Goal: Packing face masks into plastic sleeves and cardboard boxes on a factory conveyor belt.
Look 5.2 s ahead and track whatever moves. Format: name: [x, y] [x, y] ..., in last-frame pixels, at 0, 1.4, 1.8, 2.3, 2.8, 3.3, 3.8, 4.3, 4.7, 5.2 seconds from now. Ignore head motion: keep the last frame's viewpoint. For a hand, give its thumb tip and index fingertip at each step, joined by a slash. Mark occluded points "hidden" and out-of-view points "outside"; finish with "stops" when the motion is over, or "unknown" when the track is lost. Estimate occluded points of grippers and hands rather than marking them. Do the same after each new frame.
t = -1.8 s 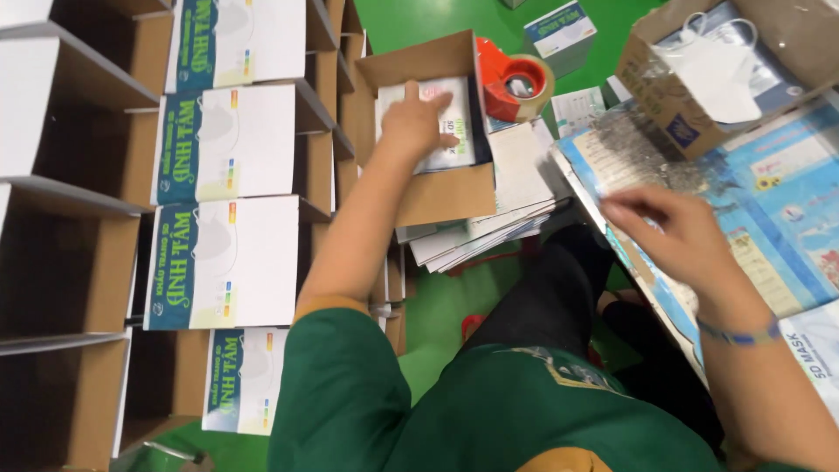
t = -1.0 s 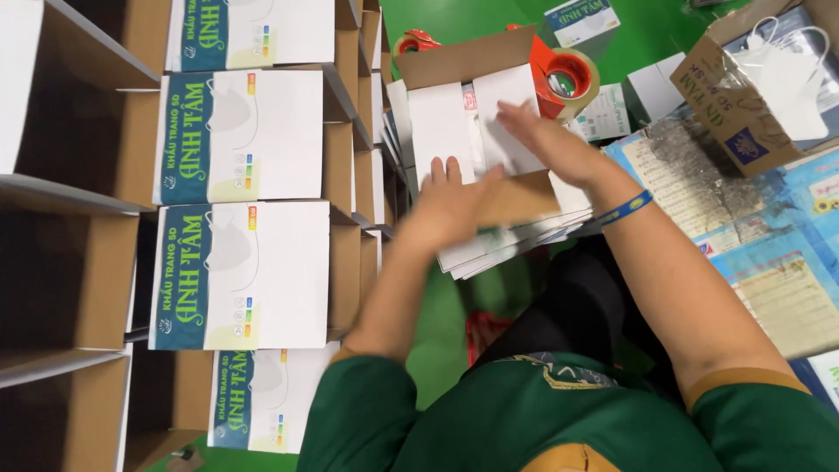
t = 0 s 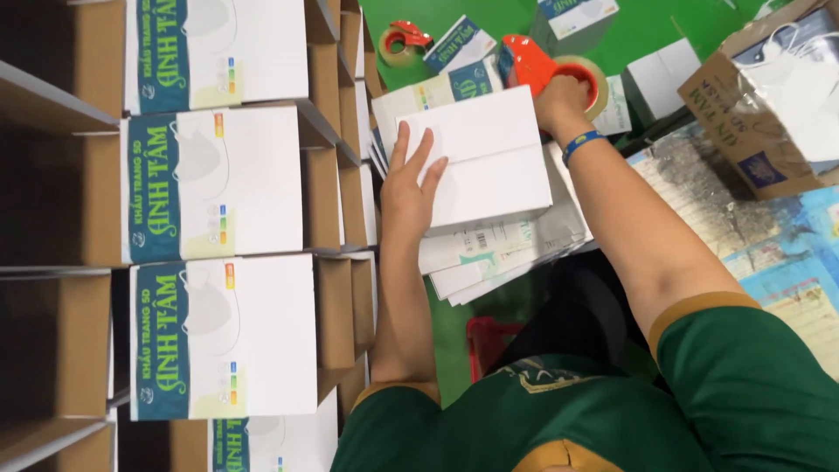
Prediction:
white printed cardboard mask box: [472, 157] [382, 270] [382, 270] [382, 270] [382, 270] [382, 270] [436, 217] [417, 276] [476, 255] [536, 245]
orange tape dispenser with tape roll: [553, 79] [512, 185] [517, 184] [532, 178] [516, 167] [496, 176] [498, 185] [503, 175] [645, 202] [620, 198]
left hand: [443, 162]/[431, 132] [391, 139]/[403, 142] [366, 132]/[373, 138] [397, 121]/[407, 136] [375, 129]/[383, 147] [371, 150]/[374, 161] [418, 169]/[412, 168] [437, 174]/[407, 140] [437, 170]/[407, 134] [460, 171]/[432, 134]
right hand: [522, 99]/[551, 97] [498, 184]/[540, 185] [505, 179]/[558, 184] [523, 149]/[561, 163] [492, 159]/[550, 153] [461, 163]/[517, 148] [459, 165]/[523, 146] [461, 164]/[524, 144] [629, 190]/[683, 188] [581, 160]/[603, 176]

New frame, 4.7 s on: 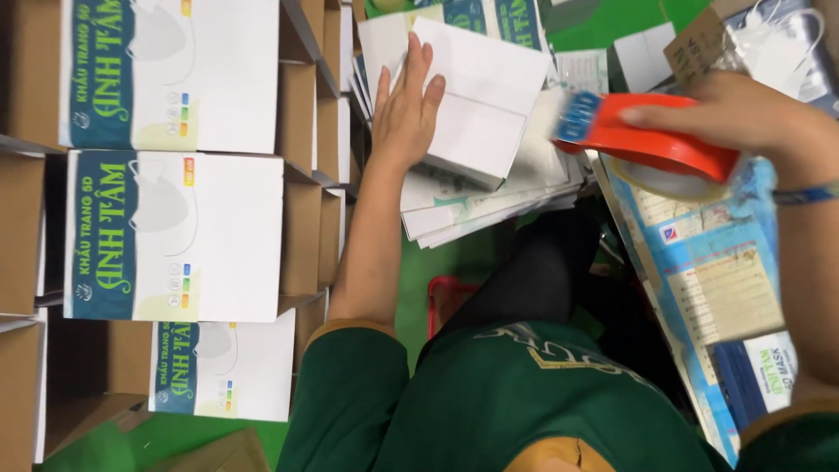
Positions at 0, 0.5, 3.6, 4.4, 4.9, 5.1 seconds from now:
white printed cardboard mask box: [472, 105] [541, 96] hidden hidden hidden hidden
orange tape dispenser with tape roll: [649, 139] [614, 135] [497, 9] stops
white printed cardboard mask box: [21, 229] [21, 229] outside [437, 117] [422, 76] [422, 76]
left hand: [437, 77]/[409, 32] [461, 81]/[437, 36] outside [473, 207]/[468, 163] outside outside
right hand: [635, 125]/[689, 132] [591, 90]/[609, 114] [789, 287]/[769, 257] [520, 121]/[530, 71] outside outside

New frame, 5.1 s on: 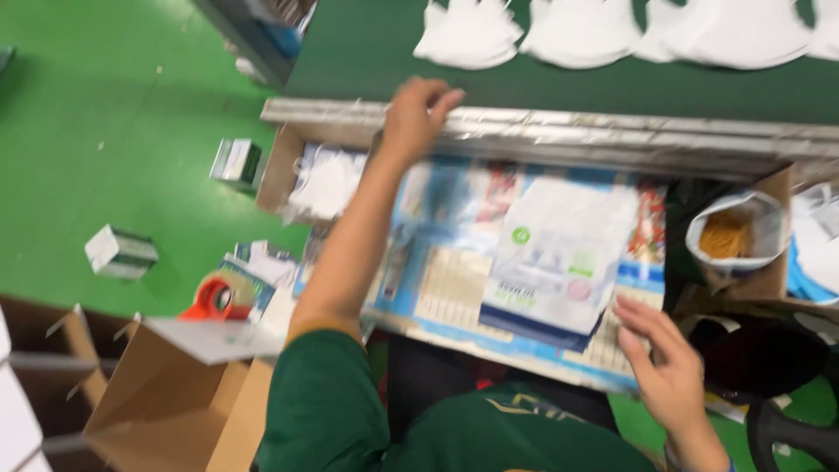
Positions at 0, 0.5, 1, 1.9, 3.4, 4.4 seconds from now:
stack of white face masks: [468, 34] [476, 67] [424, 304] [428, 341] [504, 413] [455, 377]
white and blue plastic mask pouch: [553, 262] [553, 262] [553, 262] [553, 262] [546, 246] [535, 315]
left hand: [452, 95]/[434, 96] [467, 74]/[443, 53] [423, 313]/[406, 272] [416, 342]/[412, 308] [504, 408]/[505, 382] [473, 357]/[478, 342]
right hand: [618, 335]/[614, 309] [615, 314]/[609, 295] [438, 319]/[438, 260] [428, 371]/[420, 349] [525, 327]/[516, 309] [475, 377]/[474, 338]

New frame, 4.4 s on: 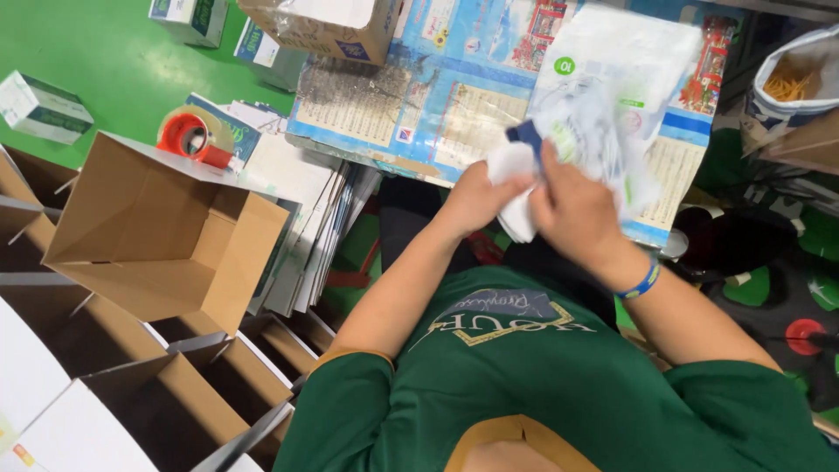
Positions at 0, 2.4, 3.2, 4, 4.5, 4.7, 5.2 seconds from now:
white and blue plastic mask pouch: [583, 147] [452, 52] stops
stack of white face masks: hidden hidden [477, 172] [508, 262] [542, 253] [541, 252] [540, 235]
white and blue plastic mask pouch: [616, 66] [616, 66] [616, 66] [616, 66] [605, 106] [608, 100] [574, 69]
right hand: [537, 187]/[545, 140] [645, 158]/[677, 126] [486, 172]/[484, 132] [550, 198]/[548, 180] [575, 172]/[586, 177] [582, 155]/[588, 154] [564, 138]/[559, 123]

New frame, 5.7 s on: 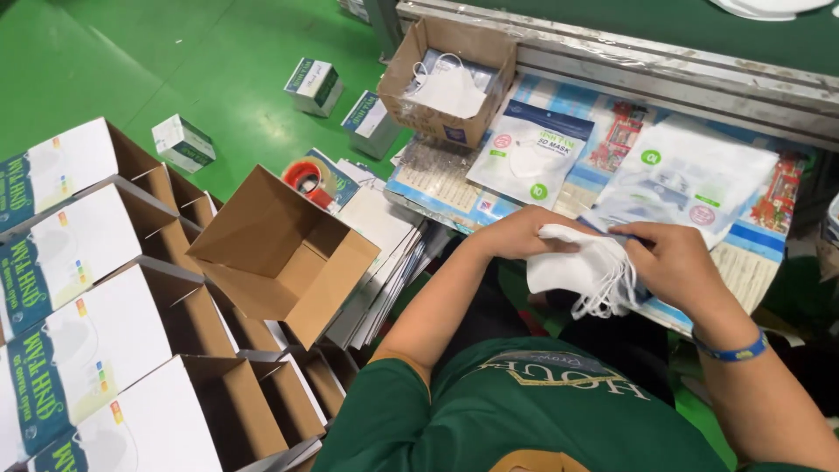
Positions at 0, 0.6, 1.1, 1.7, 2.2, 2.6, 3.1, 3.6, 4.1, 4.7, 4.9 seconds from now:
stack of white face masks: [579, 267] [565, 238] hidden hidden hidden hidden hidden hidden hidden hidden hidden
white and blue plastic mask pouch: [675, 184] [630, 227] [618, 351] [605, 330] [533, 179] [530, 148] [523, 164] stops
stack of white face masks: hidden hidden hidden hidden hidden hidden outside [688, 157] [556, 268] [549, 277] [576, 277]
left hand: [576, 258]/[599, 238] [580, 243]/[587, 230] [599, 366]/[605, 360] [591, 301]/[587, 294] [547, 140]/[555, 128] [586, 138]/[579, 89] [771, 4]/outside [651, 156]/[656, 87] [544, 286]/[538, 214] [538, 266]/[539, 232] [535, 275]/[538, 226]
right hand: [629, 240]/[618, 228] [583, 263]/[589, 225] [602, 350]/[593, 313] [622, 305]/[619, 297] [683, 281]/[678, 267] [689, 279]/[714, 258] [705, 282]/[717, 263] [748, 266]/[794, 217] [561, 282]/[567, 245] [552, 280]/[556, 254] [552, 284]/[559, 262]

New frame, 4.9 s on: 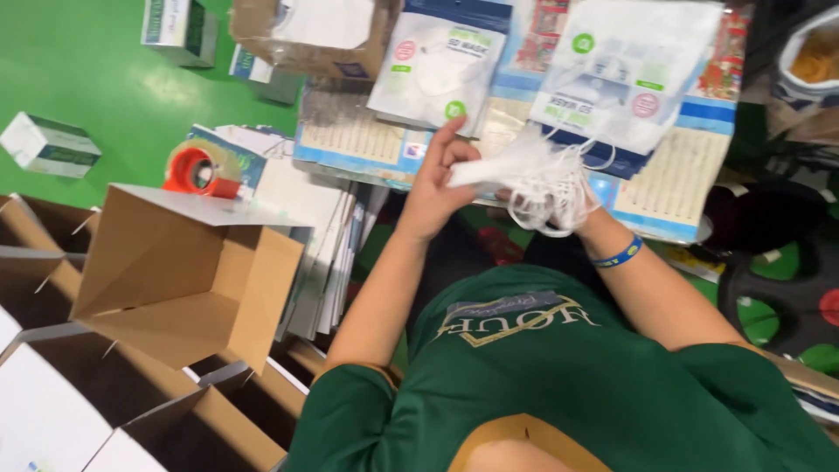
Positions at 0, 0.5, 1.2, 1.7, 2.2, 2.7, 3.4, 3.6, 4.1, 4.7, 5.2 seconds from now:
stack of white face masks: [531, 177] [527, 217] [566, 215] [551, 169] [521, 150] [514, 110] hidden hidden hidden hidden hidden
white and blue plastic mask pouch: [619, 81] [622, 74] [580, 56] [581, 65] [557, 131] [548, 128] [532, 167] [534, 219] [523, 200] [526, 269] [517, 262]
left hand: [487, 190]/[475, 132] [513, 203]/[508, 172] [565, 212]/[570, 185] [544, 151]/[555, 119] [531, 141]/[533, 132] [537, 113]/[533, 109] [539, 178]/[551, 174] [550, 228]/[557, 212] [461, 218]/[455, 185] [480, 264]/[491, 248] [482, 267]/[463, 271]
right hand: [507, 191]/[509, 164] [591, 161]/[594, 154] [593, 98]/[586, 92] [595, 115]/[584, 108] [546, 168]/[544, 122] [540, 165]/[533, 123] [525, 206]/[508, 178] [543, 217]/[522, 195] [535, 163]/[531, 147] [545, 213]/[534, 203] [550, 213]/[540, 201]

